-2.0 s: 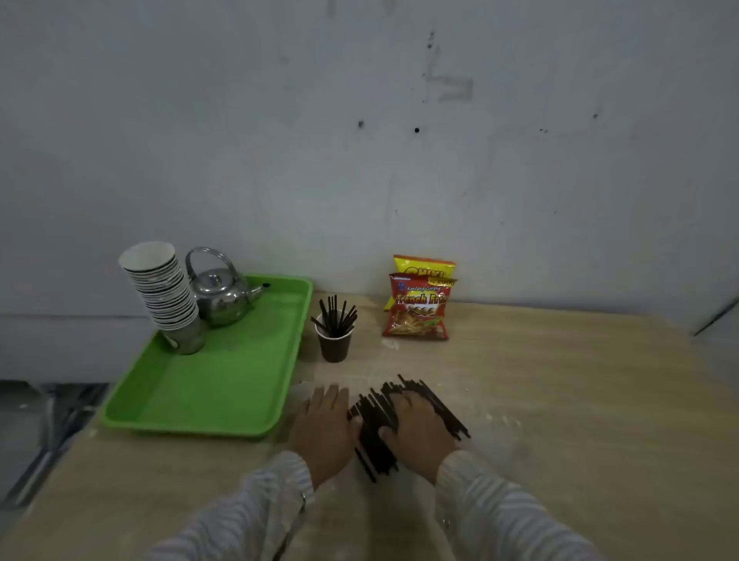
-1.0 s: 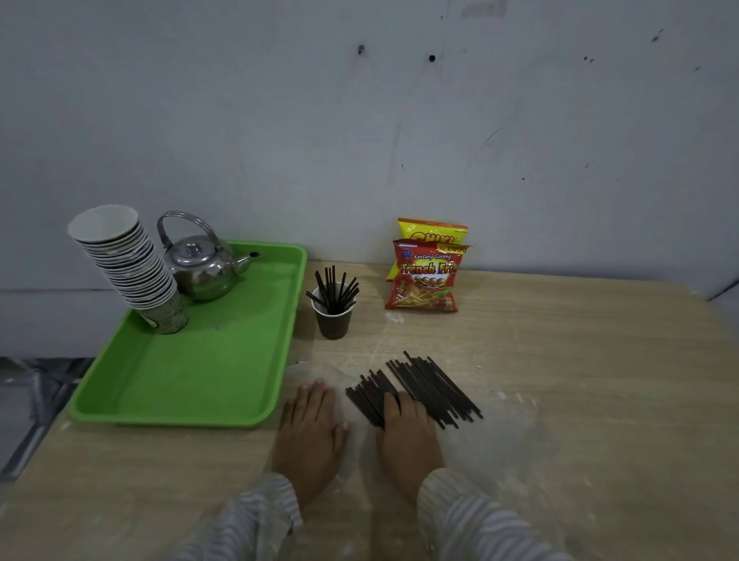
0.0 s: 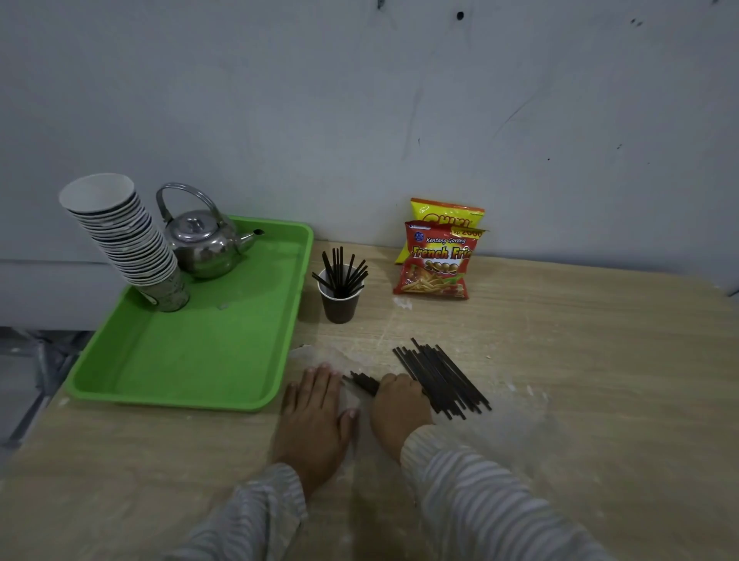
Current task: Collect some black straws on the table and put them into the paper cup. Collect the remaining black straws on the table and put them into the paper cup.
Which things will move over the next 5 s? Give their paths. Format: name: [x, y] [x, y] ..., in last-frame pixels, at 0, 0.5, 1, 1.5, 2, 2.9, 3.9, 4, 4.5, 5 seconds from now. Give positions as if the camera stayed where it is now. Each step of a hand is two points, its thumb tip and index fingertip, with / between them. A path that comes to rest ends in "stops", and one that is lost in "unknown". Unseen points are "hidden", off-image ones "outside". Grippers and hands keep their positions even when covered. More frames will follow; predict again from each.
bunch of black straws: [372, 387] [368, 390] [385, 372] [409, 363] [385, 328] [345, 274] hidden hidden hidden hidden
left hand: [350, 405]/[334, 369] [350, 406]/[333, 373] [350, 405]/[334, 371] [360, 361]/[386, 368] [326, 321]/[341, 324] [330, 276]/[343, 258] [315, 270]/[305, 256] [313, 276]/[303, 261] [373, 366]/[359, 342] [396, 409]/[372, 373]
right hand: [388, 388]/[390, 385] [382, 391]/[389, 386] [385, 384]/[385, 383] [398, 335]/[388, 359] [372, 305]/[366, 330] [324, 267]/[335, 277] [351, 251]/[349, 253] [362, 259]/[360, 255] [417, 365]/[417, 350] [439, 403]/[444, 381]

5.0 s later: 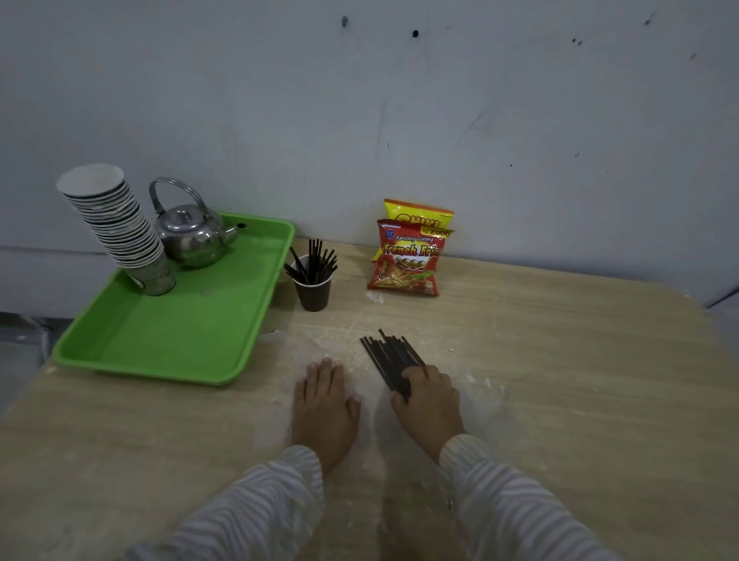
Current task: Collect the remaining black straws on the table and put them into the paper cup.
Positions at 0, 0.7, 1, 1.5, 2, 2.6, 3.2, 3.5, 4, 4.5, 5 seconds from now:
bunch of black straws: [398, 365] [392, 360] [384, 361] [376, 367] [400, 356] [403, 337] [359, 301] [352, 270] [348, 255] [322, 262] [314, 259]
left hand: [354, 392]/[336, 359] [356, 394]/[337, 365] [356, 393]/[337, 363] [356, 393]/[338, 364] [355, 394]/[337, 363] [359, 350]/[383, 350] [306, 313]/[311, 308] [313, 290]/[276, 260] [306, 267]/[309, 245] [302, 257]/[311, 246] [298, 250]/[307, 243]
right hand: [396, 388]/[404, 368] [403, 374]/[409, 360] [401, 372]/[397, 367] [389, 369]/[394, 368] [397, 364]/[391, 363] [385, 328]/[376, 339] [337, 297]/[338, 306] [331, 264]/[330, 271] [325, 253]/[325, 256] [304, 269]/[316, 261] [306, 255]/[309, 258]

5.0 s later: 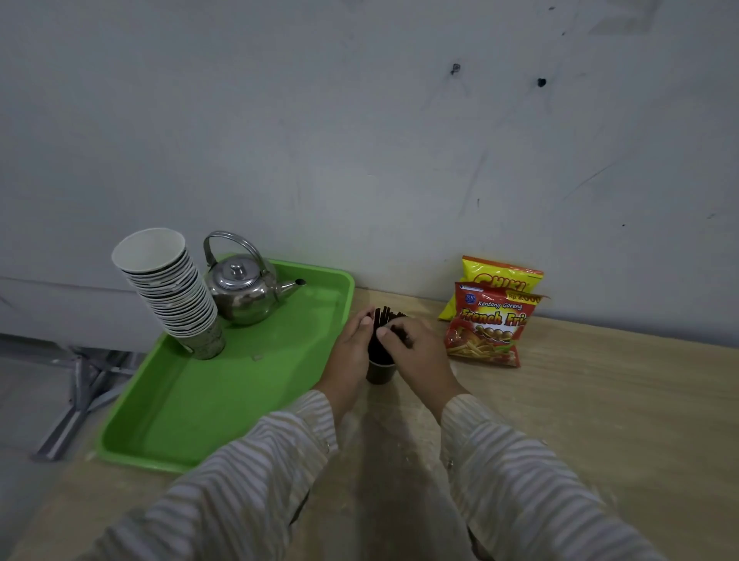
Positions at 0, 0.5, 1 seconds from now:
left hand: [369, 320]/[377, 309] [367, 329]/[355, 312] [367, 342]/[377, 323]
right hand: [381, 330]/[382, 331] [421, 333]/[423, 320] [400, 327]/[391, 323]

